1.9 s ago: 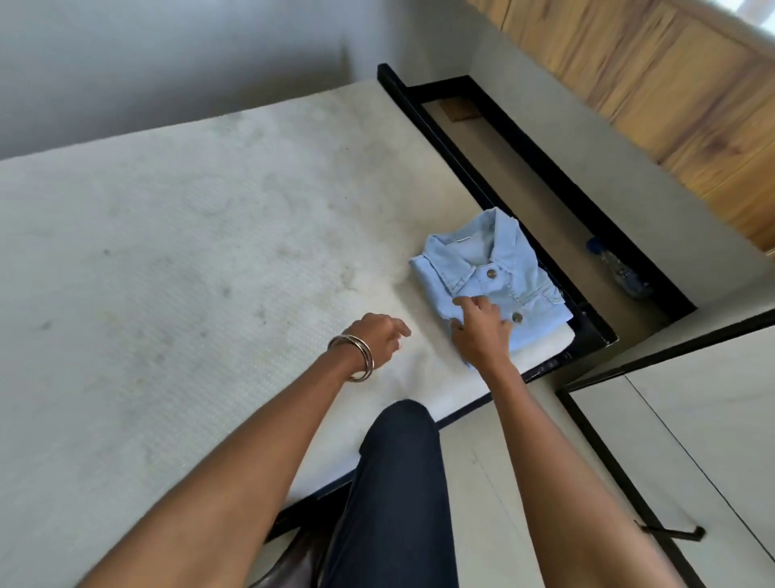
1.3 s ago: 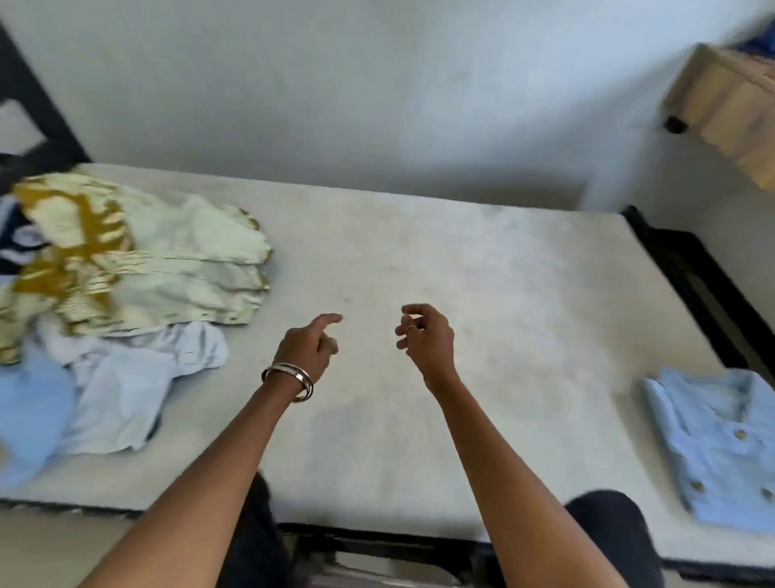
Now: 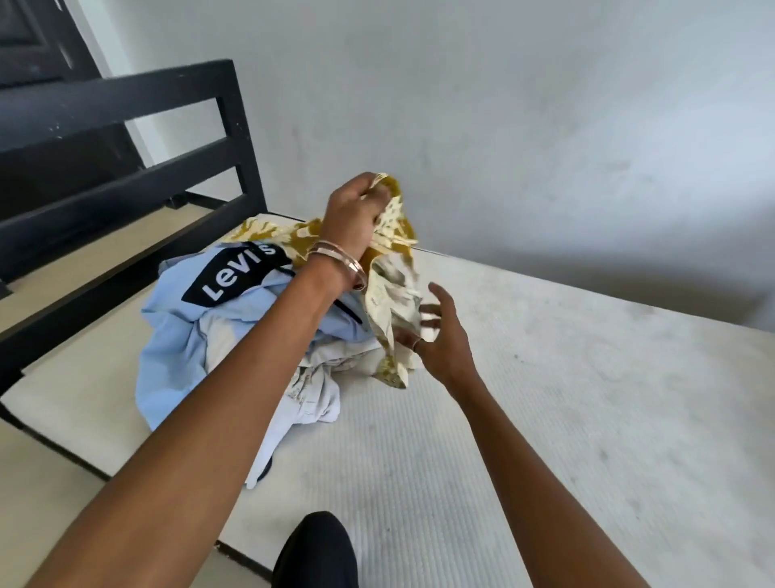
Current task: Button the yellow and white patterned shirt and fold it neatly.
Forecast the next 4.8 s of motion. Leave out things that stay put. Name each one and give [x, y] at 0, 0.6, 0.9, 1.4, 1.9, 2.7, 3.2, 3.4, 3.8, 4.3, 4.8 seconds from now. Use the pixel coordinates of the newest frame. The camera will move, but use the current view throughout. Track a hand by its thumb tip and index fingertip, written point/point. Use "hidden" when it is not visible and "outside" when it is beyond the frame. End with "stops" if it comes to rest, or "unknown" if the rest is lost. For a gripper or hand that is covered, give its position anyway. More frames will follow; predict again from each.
yellow and white patterned shirt: [385, 276] [585, 437] [611, 438] [613, 459] [666, 528] [644, 503] [611, 548] [608, 557] [610, 583] [557, 497] [536, 489]
left hand: [392, 192]/[390, 199] [693, 273]/[713, 207] [657, 203]/[607, 192] [750, 230]/[719, 229] [704, 336]/[677, 326] [513, 333]/[508, 347] [471, 382]/[493, 368] [473, 392]/[481, 386] [523, 411]/[549, 382] [474, 484]/[490, 482] [469, 440]/[467, 425]
right hand: [395, 333]/[427, 289] [605, 343]/[637, 292] [710, 335]/[768, 359] [666, 414]/[633, 387] [707, 280]/[747, 288] outside outside/[756, 456] [761, 479]/[746, 461] [718, 470]/[691, 444] [554, 565]/[525, 548] [572, 502]/[548, 482]

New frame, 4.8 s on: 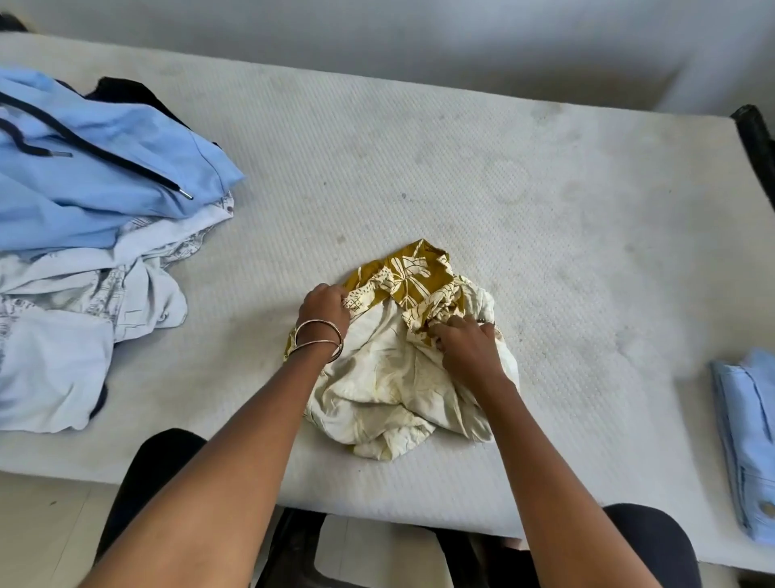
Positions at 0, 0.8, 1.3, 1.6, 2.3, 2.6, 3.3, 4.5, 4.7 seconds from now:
yellow and white patterned shirt: [402, 349] [404, 351] [410, 359] [417, 371] [419, 377] [418, 374] [420, 353] [371, 347] [386, 344]
left hand: [345, 308]/[343, 291] [359, 296]/[356, 300] [407, 349]/[401, 337] [410, 377]/[421, 370] [430, 385]/[426, 386] [418, 369]/[417, 374] [359, 363]/[348, 367] [301, 378]/[290, 353] [305, 403]/[292, 394]
right hand: [452, 343]/[431, 329] [434, 333]/[439, 330] [420, 350]/[420, 341] [434, 382]/[430, 366] [447, 385]/[438, 377] [440, 371]/[436, 361] [473, 208]/[455, 191] [458, 358]/[452, 354] [425, 438]/[410, 426]

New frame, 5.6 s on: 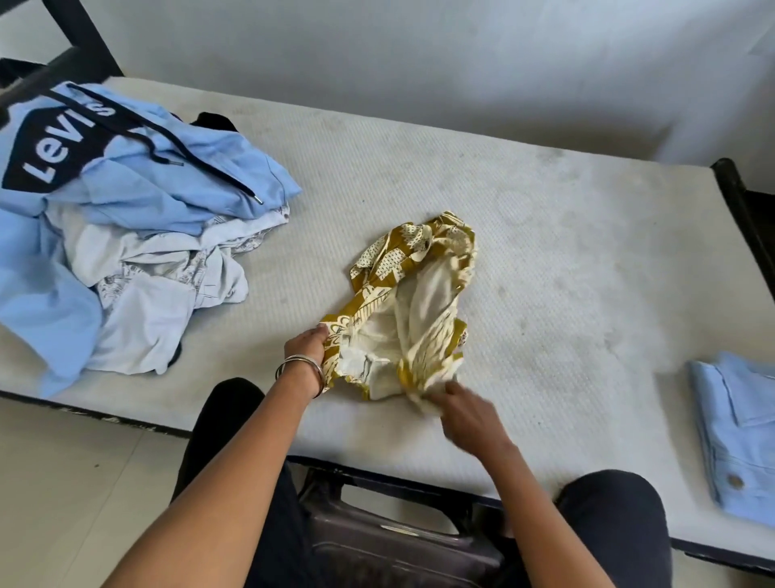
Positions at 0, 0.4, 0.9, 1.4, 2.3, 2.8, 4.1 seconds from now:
yellow and white patterned shirt: [402, 313] [407, 320] [407, 324] [422, 339] [420, 337] [416, 354] [412, 350]
left hand: [328, 325]/[329, 334] [355, 346]/[347, 347] [353, 369]/[351, 388] [355, 367]/[347, 371] [338, 342]/[339, 351] [347, 416]/[340, 380] [349, 392]/[346, 391]
right hand: [449, 409]/[424, 389] [446, 372]/[457, 357] [421, 449]/[411, 425] [488, 461]/[476, 461] [510, 360]/[512, 349] [440, 451]/[436, 448] [414, 410]/[413, 411]

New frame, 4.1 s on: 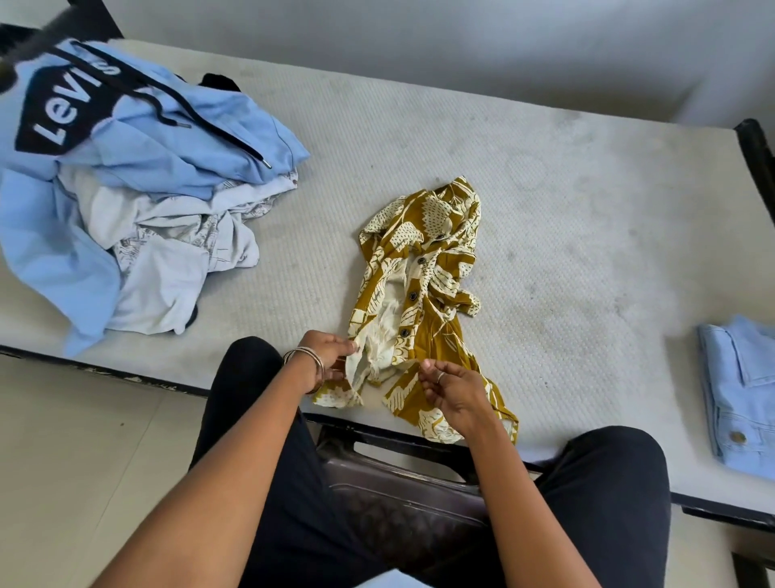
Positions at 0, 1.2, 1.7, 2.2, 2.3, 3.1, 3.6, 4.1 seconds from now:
yellow and white patterned shirt: [418, 309] [420, 305] [424, 299] [422, 293] [421, 293] [422, 273] [458, 231] [432, 324]
left hand: [356, 349]/[354, 349] [401, 350]/[406, 346] [419, 346]/[415, 345] [407, 334]/[406, 341] [401, 324]/[405, 327] [371, 329]/[365, 333] [366, 227]/[344, 198] [327, 274]/[320, 273]
right hand: [420, 366]/[418, 367] [416, 358]/[413, 356] [425, 348]/[421, 350] [424, 348]/[421, 345] [421, 340]/[423, 332] [490, 364]/[477, 358] [564, 250]/[556, 251] [540, 322]/[531, 323]

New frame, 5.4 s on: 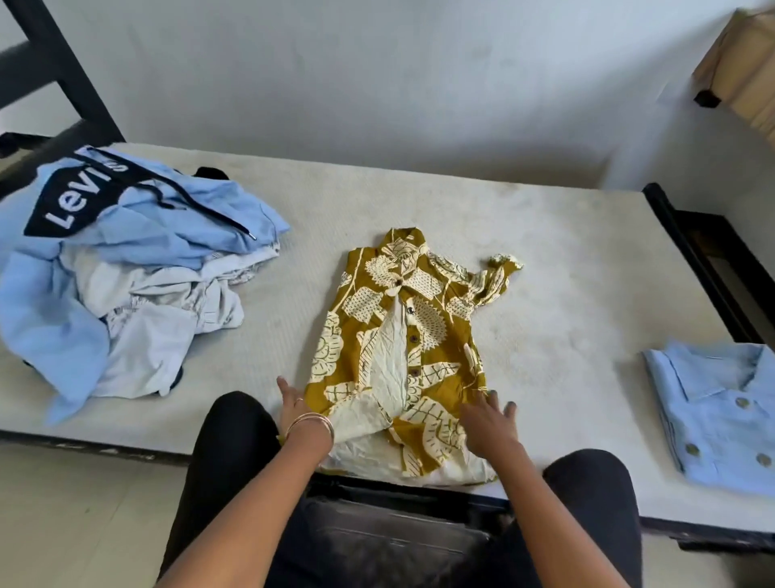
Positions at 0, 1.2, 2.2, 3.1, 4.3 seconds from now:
left hand: [325, 429]/[320, 390] [380, 409]/[373, 414] [388, 408]/[385, 405] [395, 405]/[391, 412] [385, 394]/[385, 401]
right hand: [471, 429]/[458, 412] [406, 413]/[412, 409] [396, 409]/[394, 408] [404, 409]/[403, 405] [396, 404]/[395, 397]

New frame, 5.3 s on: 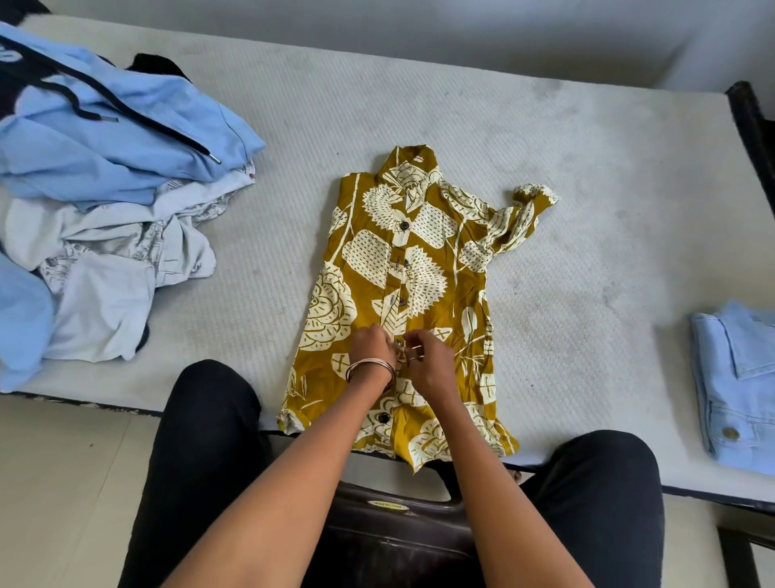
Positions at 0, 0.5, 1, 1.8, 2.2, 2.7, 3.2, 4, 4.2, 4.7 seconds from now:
left hand: [392, 340]/[383, 333] [388, 342]/[383, 343] [395, 342]/[394, 339] [393, 342]/[393, 341] [377, 335]/[383, 345] [400, 310]/[381, 301] [383, 300]/[383, 303] [398, 303]/[393, 300] [398, 305]/[393, 302] [389, 304]/[391, 304]
right hand: [414, 354]/[407, 339] [404, 350]/[400, 342] [403, 346]/[401, 342] [410, 339]/[404, 337] [399, 349]/[400, 339] [424, 320]/[418, 303] [403, 308]/[400, 307] stops

